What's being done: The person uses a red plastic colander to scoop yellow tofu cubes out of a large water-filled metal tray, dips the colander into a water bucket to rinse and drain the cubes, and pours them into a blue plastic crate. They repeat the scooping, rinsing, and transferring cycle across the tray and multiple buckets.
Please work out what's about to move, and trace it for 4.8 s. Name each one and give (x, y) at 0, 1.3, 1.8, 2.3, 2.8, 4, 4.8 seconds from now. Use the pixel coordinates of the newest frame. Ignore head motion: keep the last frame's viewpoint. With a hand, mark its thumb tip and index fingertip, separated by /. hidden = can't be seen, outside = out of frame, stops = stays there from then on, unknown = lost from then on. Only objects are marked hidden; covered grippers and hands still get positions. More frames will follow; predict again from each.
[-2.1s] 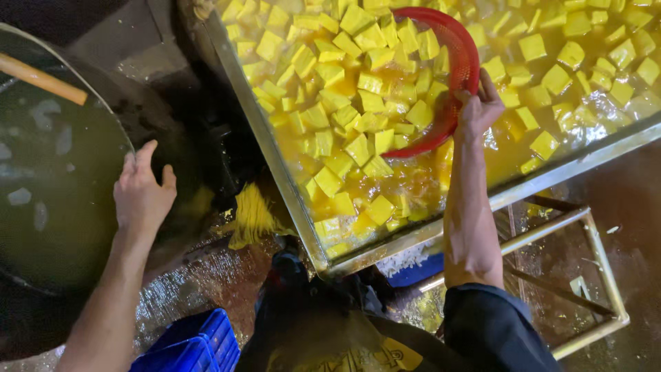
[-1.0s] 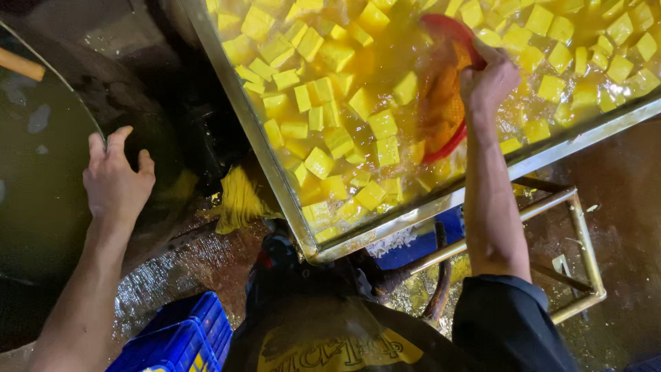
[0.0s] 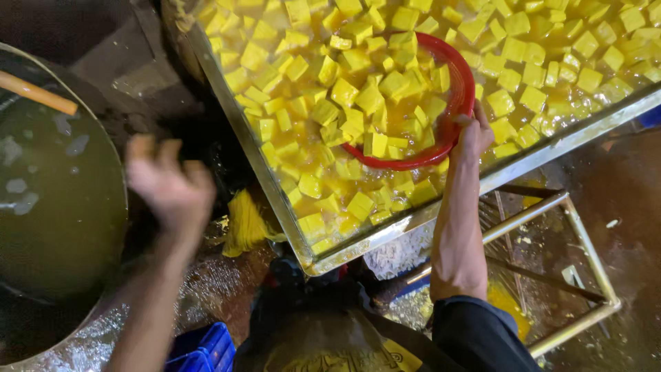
red plastic colander: (405, 101) (336, 82) outside outside outside outside outside
left hand: (192, 163)/(172, 144) (244, 187)/(239, 159) outside outside outside outside outside
right hand: (456, 115)/(471, 91) (471, 75)/(477, 54) unknown

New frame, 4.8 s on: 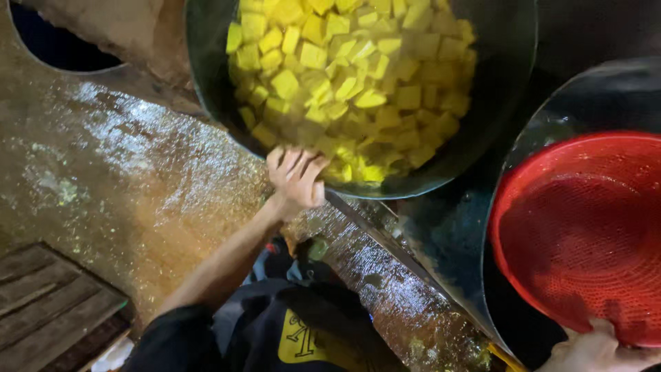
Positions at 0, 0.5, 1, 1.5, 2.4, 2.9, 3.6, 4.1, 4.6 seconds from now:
red plastic colander: (587, 236) (509, 123) (369, 85) (376, 103) outside outside outside outside outside
left hand: (332, 158)/(337, 138) (289, 121)/(302, 116) (312, 49)/(316, 5) (320, 67)/(325, 21) outside outside outside outside outside
right hand: (617, 319)/(631, 310) (580, 178)/(616, 142) (424, 112)/(456, 97) (437, 135)/(474, 118) outside outside outside outside unknown

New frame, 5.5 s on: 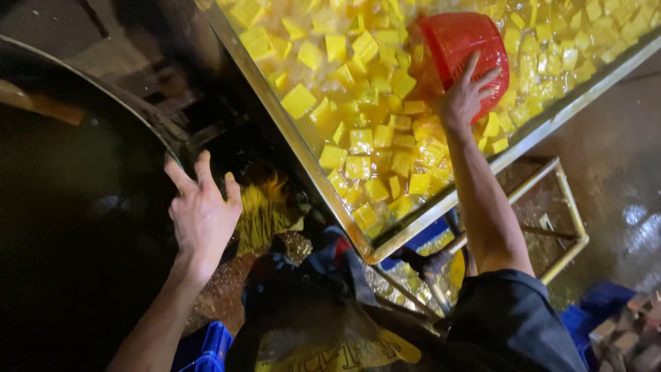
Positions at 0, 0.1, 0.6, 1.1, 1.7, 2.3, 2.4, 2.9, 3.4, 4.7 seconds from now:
red plastic colander: (463, 62) (463, 73) (428, 80) (420, 68) (396, 59) (449, 73) (443, 76) (437, 84) (419, 81) (337, 120)
left hand: (228, 175)/(203, 152) (231, 175)/(206, 153) (207, 179)/(186, 167) (192, 179)/(173, 171) (182, 173)/(171, 163) (184, 180)/(171, 172) (185, 180)/(172, 174) (186, 179)/(175, 174) (213, 169)/(177, 147) (267, 250)/(237, 200)
right hand: (447, 96)/(481, 47) (446, 95)/(481, 54) (446, 69)/(453, 58) (446, 57)/(451, 33) (446, 67)/(458, 42) (497, 55)/(496, 26) (480, 52)/(477, 28) (456, 66)/(463, 46) (465, 90)/(474, 65) (491, 125)/(483, 88)

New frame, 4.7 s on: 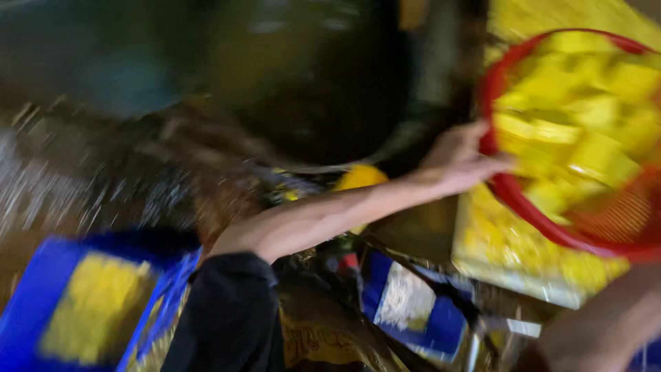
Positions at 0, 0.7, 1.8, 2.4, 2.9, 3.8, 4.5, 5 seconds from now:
red plastic colander: (584, 143) outside outside outside outside outside outside (296, 337)
left hand: (509, 162)/(504, 131) outside outside outside outside outside outside (164, 228)/(194, 215)
right hand: (643, 230)/(655, 202) outside outside outside outside (165, 16)/outside (101, 1)/outside (213, 365)/(241, 365)

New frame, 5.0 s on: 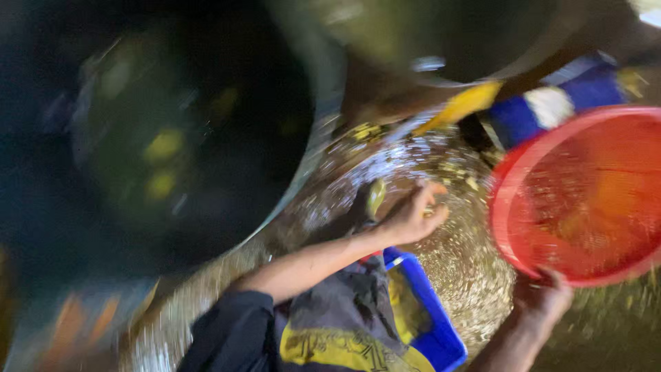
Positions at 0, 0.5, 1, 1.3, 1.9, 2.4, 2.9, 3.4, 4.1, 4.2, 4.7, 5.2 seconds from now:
red plastic colander: (584, 196) outside outside outside outside outside outside outside outside outside outside outside
left hand: (444, 213)/(441, 191) outside outside outside outside outside outside outside outside outside outside outside
right hand: (544, 262)/(554, 248) outside outside outside unknown

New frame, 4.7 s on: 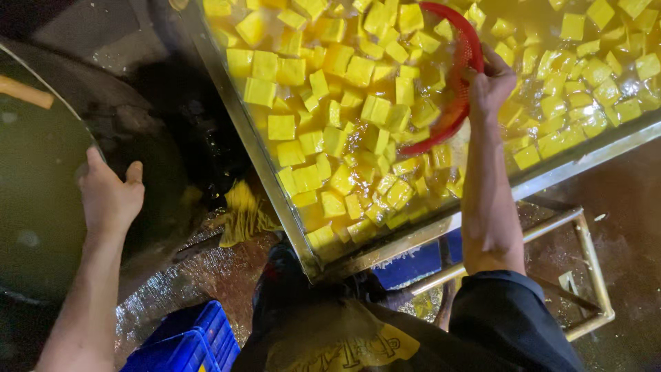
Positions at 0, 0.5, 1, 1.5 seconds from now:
red plastic colander: (434, 79) (418, 69) (417, 74) (439, 70)
left hand: (139, 165)/(97, 145) (130, 159)/(82, 134) (362, 89)/(352, 90) (374, 113)/(368, 103)
right hand: (470, 67)/(482, 39) (470, 78)/(493, 54) (474, 89)/(497, 67) (521, 96)/(532, 54)

